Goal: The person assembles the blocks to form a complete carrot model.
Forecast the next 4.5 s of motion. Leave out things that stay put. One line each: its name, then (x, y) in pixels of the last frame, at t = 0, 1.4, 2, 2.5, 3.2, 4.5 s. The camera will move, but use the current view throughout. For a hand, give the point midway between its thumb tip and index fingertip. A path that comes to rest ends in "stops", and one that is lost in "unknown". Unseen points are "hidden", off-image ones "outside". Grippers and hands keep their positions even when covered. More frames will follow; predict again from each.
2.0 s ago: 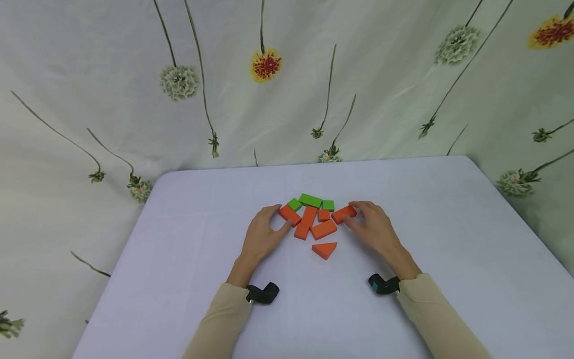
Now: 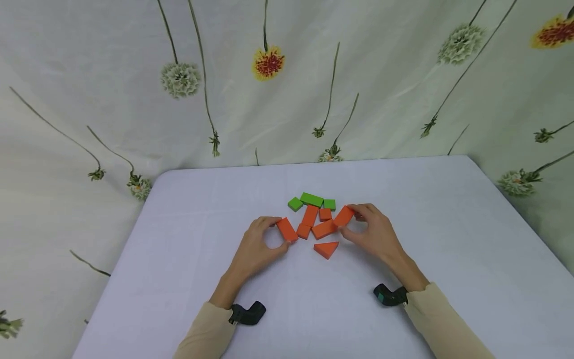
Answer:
orange rectangular block: (287, 230) (299, 258) stops
orange rectangular block: (343, 217) (316, 260) (314, 257) stops
orange triangular block: (326, 249) (332, 230) (332, 228) (333, 228) (348, 218) (353, 212)
left hand: (275, 232) (286, 259) stops
right hand: (332, 218) (306, 260) (304, 257) (305, 255) (317, 237) (318, 230)

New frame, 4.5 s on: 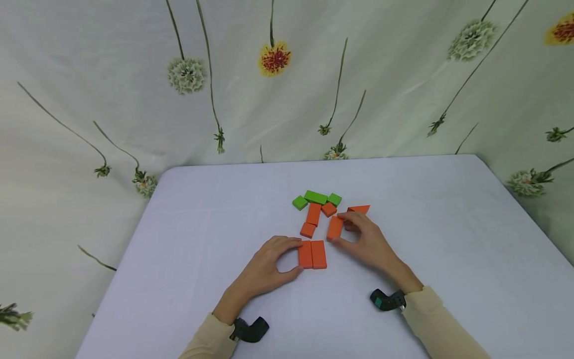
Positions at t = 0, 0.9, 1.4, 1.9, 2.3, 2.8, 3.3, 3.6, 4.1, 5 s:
orange rectangular block: (335, 228) (333, 253) stops
orange square block: (308, 230) (308, 230) (308, 230) (308, 230) (307, 229) (308, 229) (308, 228) (310, 232) (313, 258) (313, 273)
right hand: (323, 229) (318, 254) (318, 249) (305, 231) (300, 230) (298, 229) (298, 229) (302, 233) (305, 259) (304, 273)

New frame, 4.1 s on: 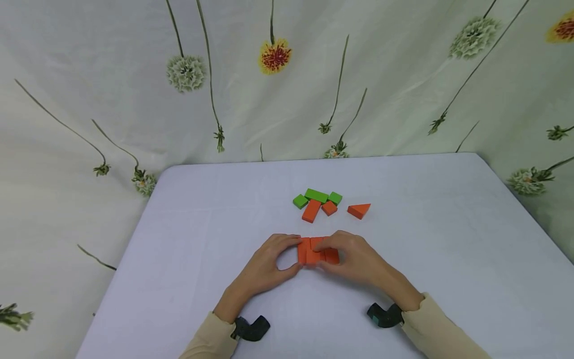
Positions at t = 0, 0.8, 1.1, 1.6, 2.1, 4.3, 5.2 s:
orange square block: (314, 257) (314, 272) stops
orange square block: (329, 207) (329, 207) (329, 207) (329, 207) (329, 207) (329, 229) (329, 270)
right hand: (306, 258) (305, 272) (303, 272) (303, 271) (310, 236) (321, 230) (321, 269)

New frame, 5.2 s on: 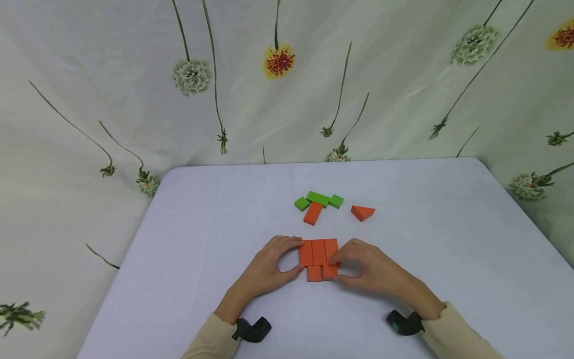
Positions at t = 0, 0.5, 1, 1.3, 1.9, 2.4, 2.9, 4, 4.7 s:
orange rectangular block: (313, 213) (313, 213) (313, 213) (313, 213) (313, 213) (313, 216) (320, 221) (326, 253) (323, 287)
right hand: (322, 271) (321, 276) (321, 275) (320, 265) (314, 221) (310, 219) (314, 223) (316, 254) (314, 286)

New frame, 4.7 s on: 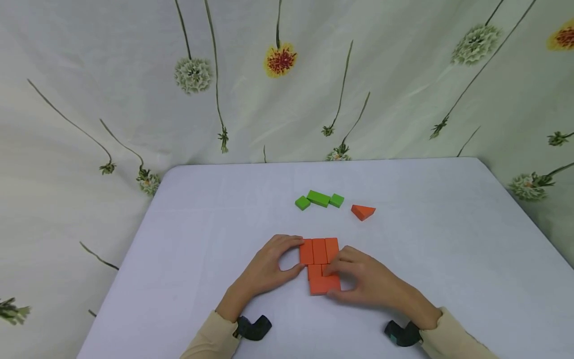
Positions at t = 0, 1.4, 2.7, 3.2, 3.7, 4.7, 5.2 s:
orange triangular block: (362, 211) (362, 211) (362, 213) (356, 218) (343, 240) (324, 297) (323, 299)
right hand: (315, 284) (321, 267) (351, 214) (344, 220) (332, 245) (312, 299) (311, 303)

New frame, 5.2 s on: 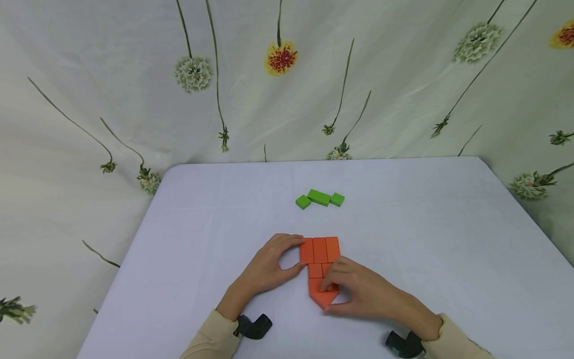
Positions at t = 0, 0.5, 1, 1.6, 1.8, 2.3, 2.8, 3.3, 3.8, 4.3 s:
green rectangular block: (319, 197) (319, 197) (319, 197) (319, 197) (319, 197) (319, 197) (319, 203) (319, 223) (316, 230) (316, 231)
right hand: (312, 302) (310, 292) (316, 237) (319, 201) (318, 198) (316, 198) (317, 202) (317, 220) (315, 228) (315, 230)

